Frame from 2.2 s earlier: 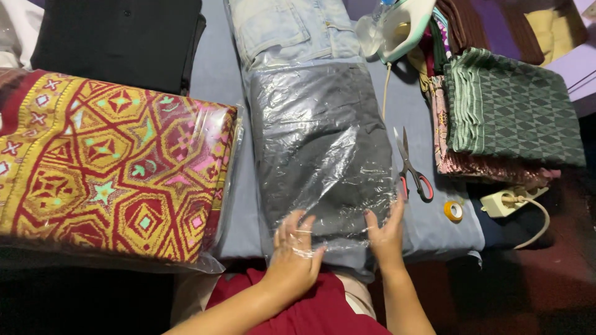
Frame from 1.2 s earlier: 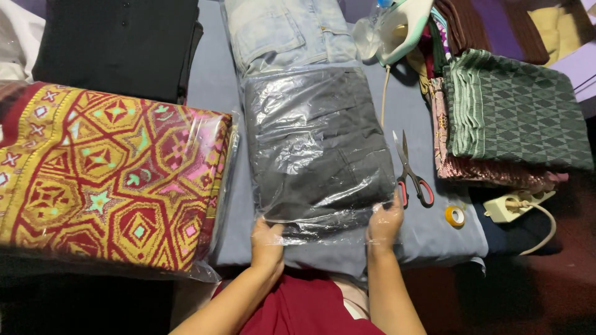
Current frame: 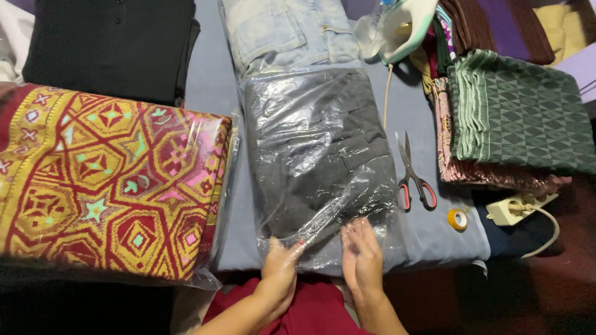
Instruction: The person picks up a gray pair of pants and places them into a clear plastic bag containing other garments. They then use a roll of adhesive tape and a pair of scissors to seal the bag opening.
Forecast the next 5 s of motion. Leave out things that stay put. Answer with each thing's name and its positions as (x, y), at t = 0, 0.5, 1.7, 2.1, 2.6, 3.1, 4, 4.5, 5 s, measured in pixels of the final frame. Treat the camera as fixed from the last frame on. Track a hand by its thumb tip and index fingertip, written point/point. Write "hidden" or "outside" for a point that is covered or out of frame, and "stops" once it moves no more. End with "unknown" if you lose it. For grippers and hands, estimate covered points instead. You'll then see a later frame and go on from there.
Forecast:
folded gray pants: (319, 156) (322, 157) (317, 147) (312, 148) stops
left hand: (303, 239)/(292, 221) (298, 234)/(314, 237) (273, 207)/(268, 207) (268, 214)/(266, 209) (267, 210)/(251, 200) (279, 248)/(266, 227) (256, 271)/(267, 244) (247, 265)/(255, 248) (247, 263)/(246, 255)
right hand: (353, 230)/(357, 216) (367, 197)/(345, 190) (378, 194)/(370, 187) (364, 199)/(360, 190) (359, 212)/(351, 226) (379, 269)/(397, 239) (390, 253)/(386, 236) (397, 241)/(401, 231) (399, 240)/(402, 237)

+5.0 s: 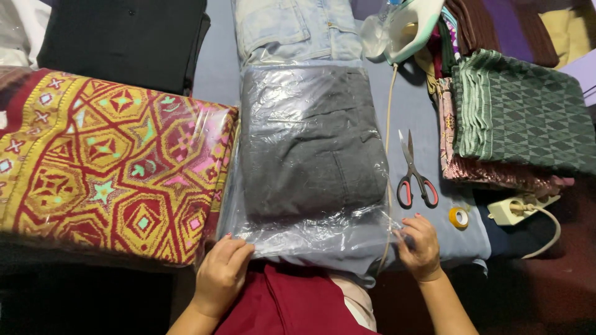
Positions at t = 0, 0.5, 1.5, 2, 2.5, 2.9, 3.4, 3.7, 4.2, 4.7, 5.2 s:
clear plastic bag: (314, 162) (309, 161) (311, 163) (309, 160) (307, 156) (306, 154) (305, 153) (307, 159) (309, 162) stops
left hand: (249, 254)/(249, 245) (241, 261)/(244, 251) (233, 261)/(241, 246) (243, 260)/(241, 252) (268, 218)/(263, 218) (265, 214)/(268, 214) (256, 207)/(259, 213) (259, 229)/(256, 230) (255, 260)/(249, 255) (250, 262)/(244, 255) (251, 263)/(244, 256)
right hand: (398, 233)/(401, 230) (401, 227)/(403, 221) (396, 230)/(393, 220) (401, 230)/(392, 219) (292, 219)/(290, 206) (280, 215)/(279, 212) (366, 225)/(365, 222) (438, 227)/(439, 215) (455, 217)/(455, 220) (456, 218)/(451, 213) (451, 214)/(458, 216)

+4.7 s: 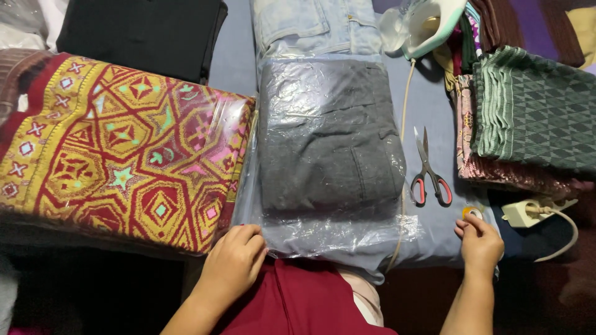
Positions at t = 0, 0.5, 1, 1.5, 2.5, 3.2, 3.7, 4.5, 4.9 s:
clear plastic bag: (331, 156) (331, 157) (330, 156) (331, 155) (331, 144) (330, 144) (332, 143) (329, 149) (329, 150)
left hand: (265, 251)/(260, 244) (266, 251)/(260, 244) (266, 255)/(261, 244) (263, 253)/(267, 230) (254, 234)/(252, 227) (256, 224)/(253, 219) (264, 239)/(249, 218) (260, 229)/(251, 226) (249, 222)/(243, 222)
right hand: (471, 220)/(466, 215) (466, 216)/(473, 218) (467, 213)/(464, 208) (454, 213)/(454, 200) (421, 217)/(418, 219) (416, 208)/(410, 209) (426, 203)/(421, 199) (413, 227)/(415, 223) (420, 222)/(416, 220)

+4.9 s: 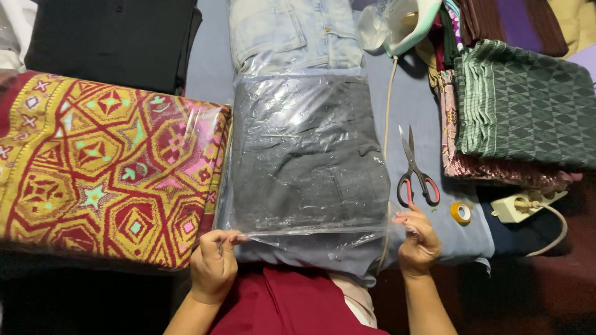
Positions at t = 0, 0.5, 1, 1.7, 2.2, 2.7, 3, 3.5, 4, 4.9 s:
yellow adhesive tape roll: (461, 213) (461, 213) (461, 213) (461, 213) (461, 213) (461, 213) (461, 213) (464, 218) (426, 208) (401, 205)
left hand: (233, 235)/(226, 235) (229, 223)/(225, 223) (229, 219)/(226, 219) (326, 262)/(334, 236) (358, 212)/(340, 174) (385, 203)/(385, 198) (381, 207)/(383, 199) (384, 212)/(384, 200) (387, 209)/(378, 200) (390, 200)/(391, 193)
right hand: (407, 224)/(403, 222) (406, 198)/(399, 203) (400, 191)/(394, 195) (392, 186)/(388, 191) (391, 188)/(388, 193) (382, 192)/(380, 192) (390, 192)/(380, 192) (459, 220)/(463, 219) (441, 219)/(440, 210) (414, 204)/(404, 194)

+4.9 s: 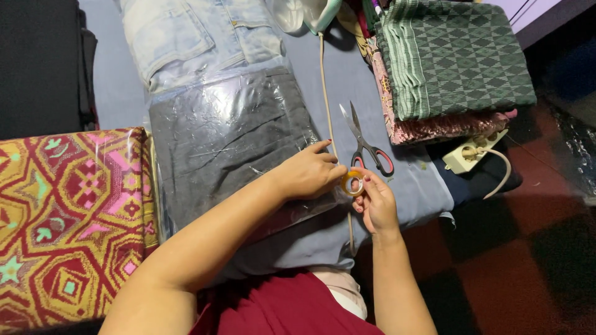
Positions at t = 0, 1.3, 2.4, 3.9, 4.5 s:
yellow adhesive tape roll: (353, 182) (356, 197) (351, 194) (341, 187) (337, 189)
left hand: (339, 183)/(338, 175) (335, 186)/(339, 179) (333, 190)/(329, 181) (331, 185)/(329, 167) (327, 193)/(326, 183)
right hand: (367, 178)/(355, 170) (355, 181)/(348, 185) (354, 179)/(349, 179) (344, 173)/(340, 172) (341, 172)/(335, 172)

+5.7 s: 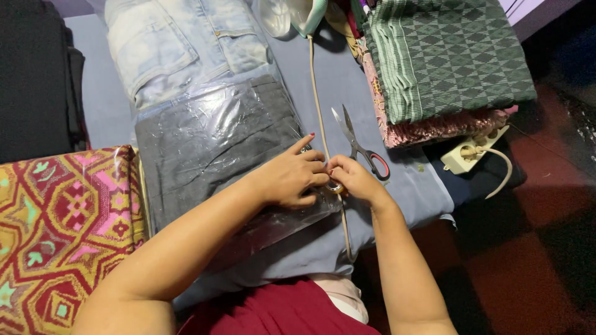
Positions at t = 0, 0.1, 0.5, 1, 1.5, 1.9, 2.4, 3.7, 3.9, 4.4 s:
left hand: (313, 197)/(324, 183) (313, 197)/(324, 183) (312, 197)/(320, 185) (313, 199)/(316, 185) (323, 200)/(311, 188) (316, 199)/(313, 183) (333, 212)/(324, 200) (336, 209)/(333, 202) (339, 208)/(332, 208) (338, 210)/(333, 203)
right hand: (331, 171)/(327, 172) (330, 172)/(326, 173) (335, 189)/(327, 185) (335, 190)/(333, 181) (331, 194)/(329, 180) (336, 198)/(336, 182) (341, 195)/(343, 181) (353, 187)/(346, 188) (360, 172)/(368, 162) (364, 178)/(381, 166)

